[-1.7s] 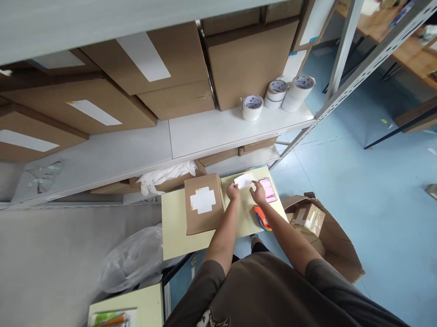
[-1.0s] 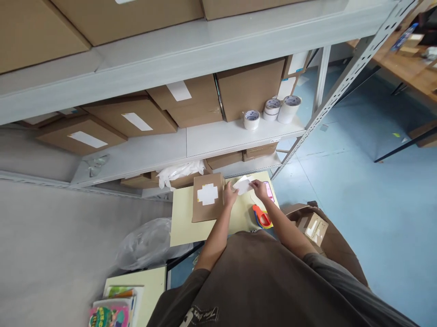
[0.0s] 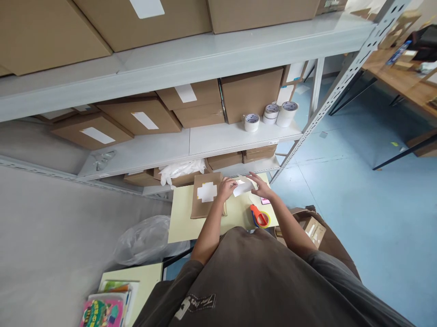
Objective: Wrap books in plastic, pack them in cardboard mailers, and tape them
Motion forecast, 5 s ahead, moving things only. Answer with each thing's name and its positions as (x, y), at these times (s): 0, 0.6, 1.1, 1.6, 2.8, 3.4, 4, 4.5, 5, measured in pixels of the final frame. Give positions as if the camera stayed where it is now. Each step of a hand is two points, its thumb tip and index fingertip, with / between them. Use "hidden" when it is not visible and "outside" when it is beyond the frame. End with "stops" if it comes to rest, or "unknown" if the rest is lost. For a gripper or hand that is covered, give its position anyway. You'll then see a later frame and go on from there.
stack of white labels: (243, 186) (251, 187) (254, 183) (254, 179) (246, 184) stops
white adhesive label: hidden (237, 189) (238, 190) (244, 183) (193, 192) (200, 194) (221, 192) (220, 198) (156, 200)
left hand: (236, 186)/(238, 186) (242, 189)/(241, 187) (242, 183)/(241, 185) (247, 182)/(248, 178) (198, 205)/(199, 202) (204, 202)/(200, 198) (212, 199)/(217, 198) (219, 199)/(220, 200) (152, 203)/(160, 209)
right hand: (252, 191)/(246, 178) (245, 186)/(247, 189) (254, 182)/(255, 183) (253, 185)/(256, 185) (205, 205)/(206, 205) (206, 204)/(209, 204) (221, 199)/(222, 200) (222, 200)/(226, 201) (195, 191)/(202, 189)

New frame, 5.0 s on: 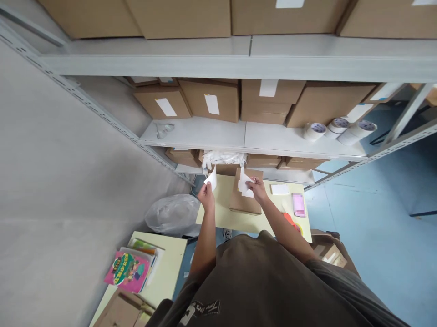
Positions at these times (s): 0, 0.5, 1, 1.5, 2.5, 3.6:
brown cardboard mailer: (246, 193) (246, 193) (246, 193) (246, 193) (244, 188) (230, 190)
white adhesive label: (211, 179) (192, 180) (211, 179) (246, 191) (250, 196) hidden
white label backing paper: (244, 180) (205, 160) hidden hidden hidden hidden
left hand: (209, 181)/(211, 189) (190, 185)/(194, 190) (213, 187)/(214, 189) (241, 197)/(241, 199) (253, 202)/(252, 194) (215, 198)/(213, 191)
right hand: (246, 182)/(250, 181) (206, 153)/(209, 155) (222, 188)/(220, 192) (246, 199)/(247, 201) (253, 209)/(257, 201) (223, 212)/(228, 200)

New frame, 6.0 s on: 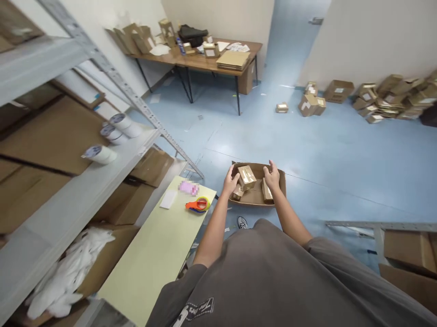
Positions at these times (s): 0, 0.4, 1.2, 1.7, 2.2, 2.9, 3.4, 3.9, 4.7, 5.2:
orange and blue tape dispenser: (198, 205) (198, 205) (198, 205) (200, 205) (194, 207) (133, 244) (116, 254) (106, 222) (87, 196) (90, 193)
right hand: (265, 168)/(268, 160) (207, 184)/(208, 173) (177, 216)/(175, 205) (200, 214)/(200, 212) (198, 213)/(196, 209) (149, 247)/(137, 246) (124, 261)/(126, 248) (117, 227)/(113, 219) (87, 199)/(90, 194) (94, 247)/(75, 248)

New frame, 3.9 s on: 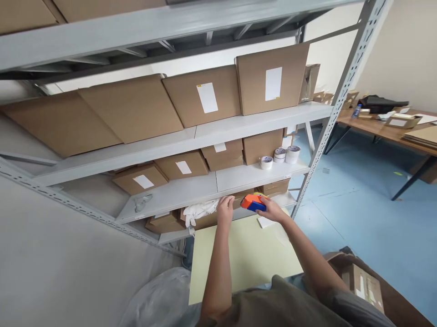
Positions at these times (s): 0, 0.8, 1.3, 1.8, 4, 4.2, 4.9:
orange and blue tape dispenser: (253, 203) (248, 177) stops
pink children's book: outside outside outside outside outside outside (158, 318)
left hand: (232, 199)/(236, 198) (224, 222)/(218, 212) (216, 245)/(212, 235) outside outside outside outside
right hand: (256, 212)/(256, 204) (247, 178)/(249, 177) (239, 211)/(233, 202) (222, 279)/(212, 273) outside outside (188, 315)/(175, 291)

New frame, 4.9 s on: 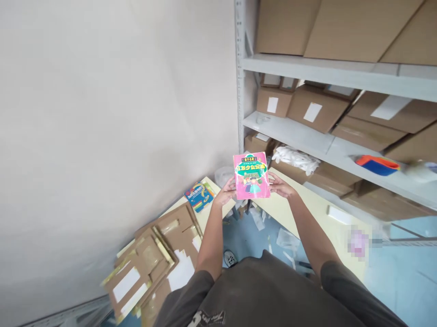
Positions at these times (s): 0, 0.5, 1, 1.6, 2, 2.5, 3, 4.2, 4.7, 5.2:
pink children's book: (251, 175) (322, 183) (335, 184) (338, 174) (341, 179) (348, 177) (333, 179) (288, 194) (272, 179) (273, 172)
left hand: (238, 193)/(235, 176) (302, 191)/(302, 175) (318, 183)/(319, 178) (329, 175)/(333, 170) (325, 176)/(326, 166) (341, 185)/(341, 168) (318, 178)/(319, 166) (285, 196)/(284, 191) (270, 177)/(269, 172) (285, 169)/(285, 162)
right hand: (269, 188)/(264, 174) (341, 204)/(339, 188) (342, 202)/(350, 191) (344, 194)/(352, 187) (356, 199)/(360, 190) (341, 193)/(346, 180) (348, 195)/(352, 189) (300, 199)/(298, 200) (278, 184)/(279, 183) (302, 183)/(306, 180)

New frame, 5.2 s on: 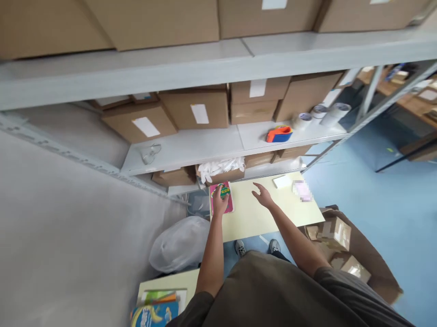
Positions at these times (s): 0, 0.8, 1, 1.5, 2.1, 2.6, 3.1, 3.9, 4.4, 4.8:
orange and blue tape dispenser: (279, 134) (279, 134) (278, 132) (282, 139) (294, 189) (296, 205) (298, 209) stops
left hand: (230, 193)/(223, 185) (274, 165)/(268, 154) (268, 167)/(262, 158) (260, 172)/(254, 163) (259, 193)/(256, 182) (269, 210)/(264, 200) (277, 217)/(271, 207) (216, 282)/(205, 278) (179, 268)/(171, 265) (182, 247)/(167, 242)
right hand: (252, 192)/(252, 184) (291, 149)/(288, 137) (284, 139)/(279, 129) (286, 144)/(283, 140) (295, 196)/(294, 193) (296, 212)/(295, 210) (303, 205)/(299, 196) (234, 239)/(225, 230) (199, 244)/(193, 237) (194, 241)/(189, 234)

